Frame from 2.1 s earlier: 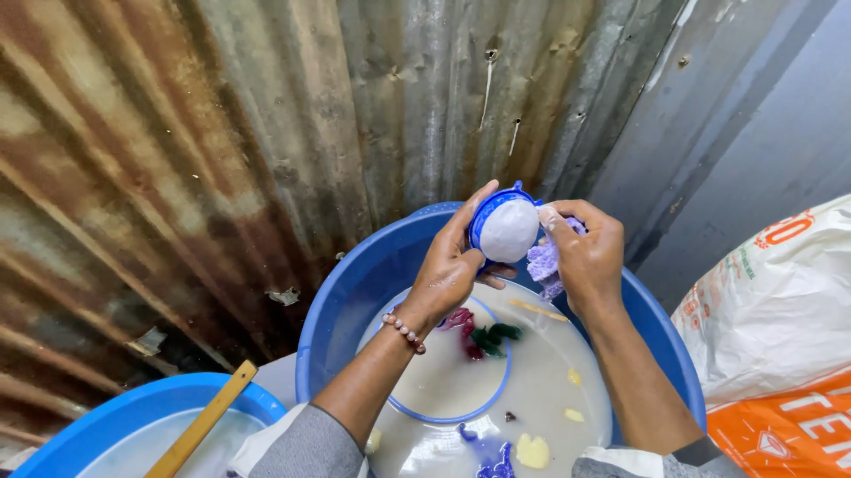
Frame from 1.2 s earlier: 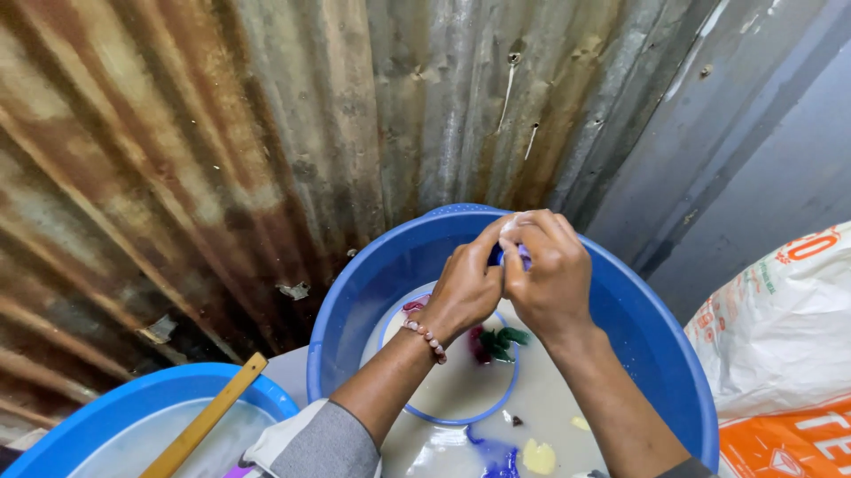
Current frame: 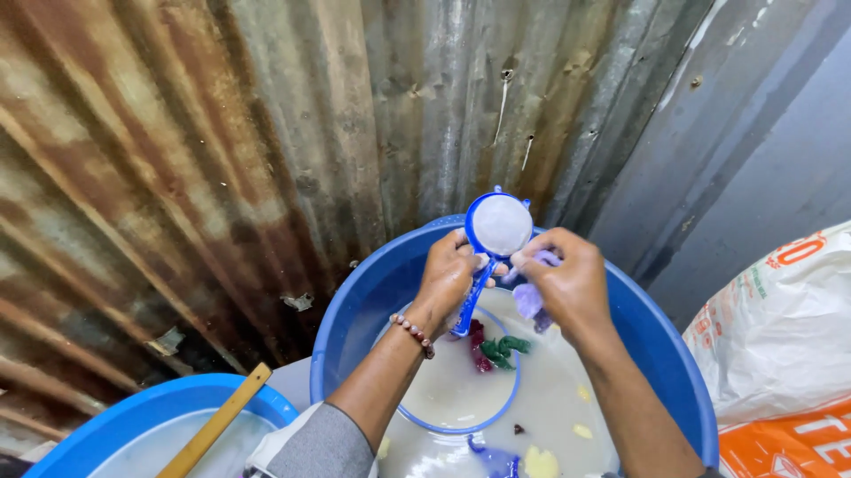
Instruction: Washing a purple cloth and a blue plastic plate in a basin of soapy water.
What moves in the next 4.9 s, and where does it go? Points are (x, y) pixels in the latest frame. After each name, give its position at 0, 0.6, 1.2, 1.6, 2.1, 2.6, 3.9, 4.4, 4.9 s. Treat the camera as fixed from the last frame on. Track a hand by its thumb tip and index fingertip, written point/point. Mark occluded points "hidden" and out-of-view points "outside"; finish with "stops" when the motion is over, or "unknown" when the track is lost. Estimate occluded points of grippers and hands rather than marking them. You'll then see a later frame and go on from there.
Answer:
blue plastic tea strainer: (496, 234) (515, 250) (518, 253) (516, 239) (482, 226) (482, 213) (552, 218) (355, 388) outside
purple wash cloth: (535, 295) (522, 257) (530, 249) (543, 251) (518, 247) (490, 280) (480, 284) (493, 317) (505, 348)
left hand: (489, 260)/(489, 235) (523, 281)/(539, 253) (519, 288)/(536, 272) (524, 264)/(527, 244) (480, 223)/(478, 218) (472, 215)/(479, 213) (470, 257)/(484, 254) (537, 327)/(540, 356) (492, 298)/(484, 274)
right hand: (521, 262)/(524, 257) (542, 221)/(527, 204) (555, 218)/(540, 210) (562, 230)/(544, 235) (530, 215)/(517, 205) (471, 257)/(461, 264) (515, 250)/(507, 249) unknown

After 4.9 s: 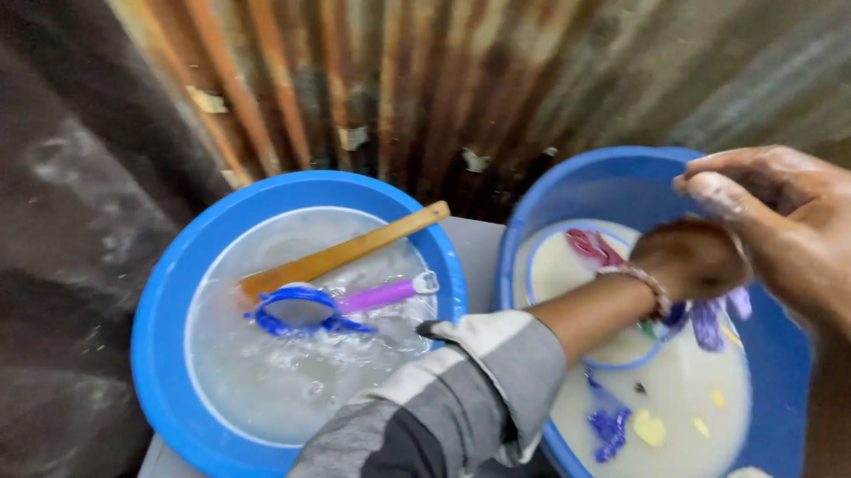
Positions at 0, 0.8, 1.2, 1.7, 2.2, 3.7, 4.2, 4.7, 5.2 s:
purple wash cloth: (711, 316) (825, 286) (777, 272) (783, 273) (779, 268) (765, 272) (837, 264) outside (830, 176)
blue plastic plate: hidden hidden hidden hidden hidden (657, 291) (713, 279) (755, 269) (705, 267)
white plate with blue rim: (596, 295) (600, 284) (588, 294) (638, 295) (695, 290) (726, 274) (769, 255) (821, 297) outside
left hand: (751, 262)/(732, 233) (669, 346)/(668, 310) (668, 380)/(663, 314) (630, 353)/(683, 339) (725, 359)/(736, 357) (694, 368)/(704, 350) (693, 267)/(762, 239) (775, 265)/(748, 225) (793, 158)/(778, 210)
right hand: (685, 191)/(676, 179) outside (808, 266)/(803, 258) (806, 265)/(800, 258) (803, 263)/(801, 260) (782, 266)/(779, 263) outside outside (805, 210)/(787, 190)

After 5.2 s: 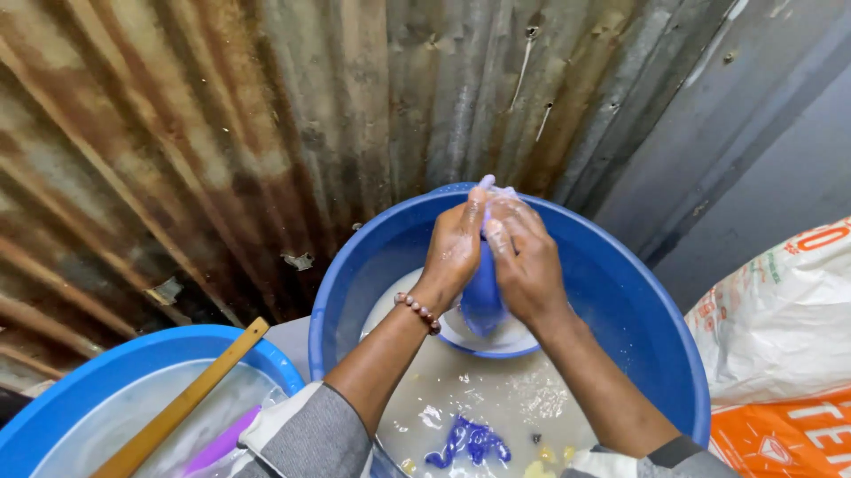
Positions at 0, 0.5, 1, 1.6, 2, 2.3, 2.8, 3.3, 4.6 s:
purple wash cloth: (495, 194) (511, 208) (508, 213) (512, 246) (558, 237) (515, 246) (567, 231) (554, 237) (529, 205)
blue plastic plate: (483, 281) (498, 284) (496, 287) (498, 297) (512, 256) (502, 299) (519, 251) (510, 275) (493, 233)
left hand: (482, 185)/(504, 218) (492, 192)/(511, 227) (498, 207)/(504, 243) (495, 233)/(504, 250) (464, 219)/(485, 229) (493, 235)/(506, 247) (478, 229)/(484, 242) (500, 239)/(503, 251) (472, 186)/(478, 175)
right hand: (493, 223)/(483, 212) (512, 206)/(515, 201) (513, 206)/(512, 196) (523, 218)/(511, 209) (547, 206)/(543, 223) (528, 221)/(521, 214) (560, 208)/(556, 217) (557, 214)/(548, 219) (533, 203)/(535, 203)

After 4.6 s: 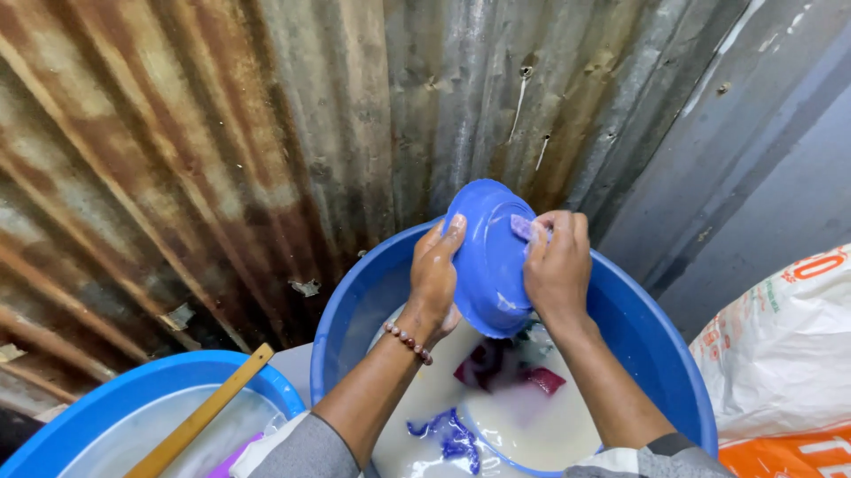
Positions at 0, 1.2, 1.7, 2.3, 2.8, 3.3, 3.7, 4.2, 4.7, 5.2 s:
purple wash cloth: (527, 230) (501, 220) (543, 261) (516, 222) (546, 236) (471, 281) (504, 238) (563, 287) (584, 252) (541, 202)
blue plastic plate: (491, 258) (493, 256) (508, 221) (496, 256) (502, 266) (463, 217) (491, 209) (513, 204) (479, 222) (516, 257)
left hand: (469, 213)/(476, 202) (477, 223)/(488, 220) (475, 251)/(479, 205) (473, 264)/(508, 226) (471, 261)/(495, 238) (441, 242)/(455, 212) (487, 245)/(499, 218) (511, 269)/(525, 244) (448, 222)/(424, 185) (490, 221)/(487, 198)
right hand: (530, 227)/(533, 228) (512, 238)/(486, 212) (539, 250)/(540, 233) (525, 248)/(500, 222) (553, 225)/(534, 209) (481, 257)/(470, 285) (499, 238)/(512, 230) (561, 215)/(571, 227) (581, 210)/(587, 227) (533, 239)/(523, 210)

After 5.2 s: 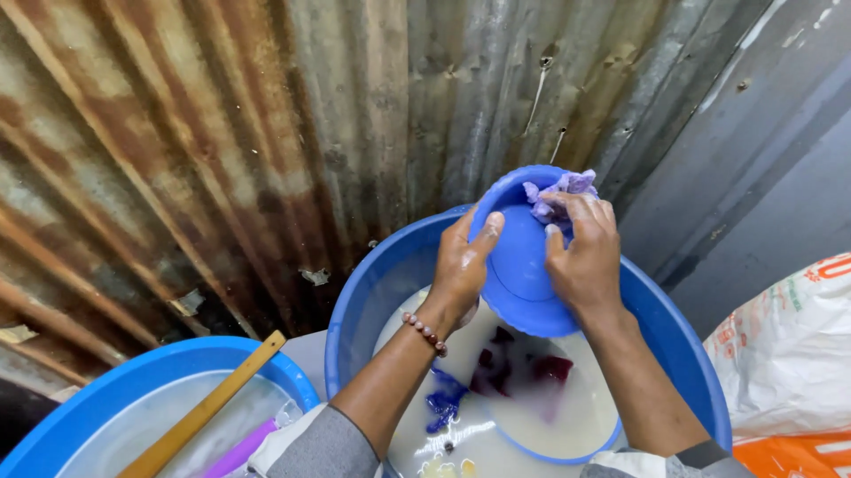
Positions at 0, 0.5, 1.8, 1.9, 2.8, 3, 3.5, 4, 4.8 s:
purple wash cloth: (558, 197) (537, 217) (514, 210) (552, 212) (520, 280) (526, 270) (542, 257) (515, 260) (524, 243)
blue plastic plate: (532, 252) (540, 270) (565, 281) (567, 288) (514, 243) (510, 234) (534, 322) (541, 313) (537, 309)
left hand: (507, 214)/(504, 192) (511, 223)/(515, 203) (514, 233)/(525, 215) (529, 262)/(536, 226) (472, 254)/(493, 197) (470, 248)/(475, 190) (505, 286)/(536, 242) (496, 278)/(524, 242) (502, 273)/(525, 230)
right hand: (549, 234)/(540, 205) (528, 235)/(532, 226) (507, 241)/(509, 214) (533, 230)/(542, 202) (527, 257)/(528, 280) (529, 245)/(534, 263) (524, 250)/(535, 226) (525, 245)/(514, 212) (536, 239)/(520, 206)

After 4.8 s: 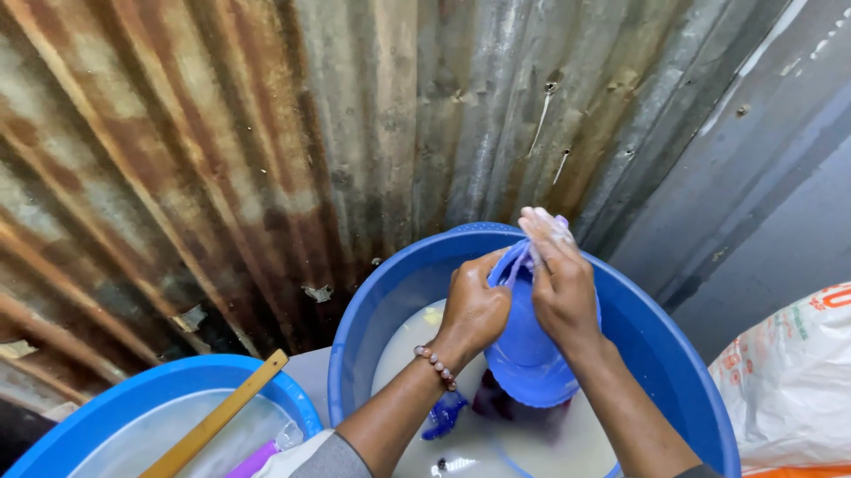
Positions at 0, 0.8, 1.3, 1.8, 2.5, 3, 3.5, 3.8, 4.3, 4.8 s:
purple wash cloth: (525, 256) (550, 276) (525, 264) (535, 262) (513, 274) (500, 259) (538, 249) (501, 243) (506, 245) (517, 292)
blue plastic plate: (539, 323) (520, 288) (551, 311) (536, 302) (507, 269) (508, 259) (558, 300) (559, 302) (555, 310) (520, 267)
left hand: (504, 286)/(527, 244) (480, 271)/(472, 256) (515, 301)/(529, 242) (503, 289)/(521, 233) (486, 239)/(484, 213) (470, 223)/(470, 205) (521, 283)/(526, 243) (508, 295)/(524, 257) (506, 301)/(522, 251) (484, 267)/(502, 215)
right hand: (537, 253)/(522, 220) (549, 267)/(563, 252) (520, 261)/(535, 260) (545, 263)/(549, 265) (528, 278)/(528, 272) (514, 259)/(516, 255) (547, 251)/(544, 233) (525, 258)/(512, 233) (526, 252)/(518, 227) (525, 296)/(536, 293)

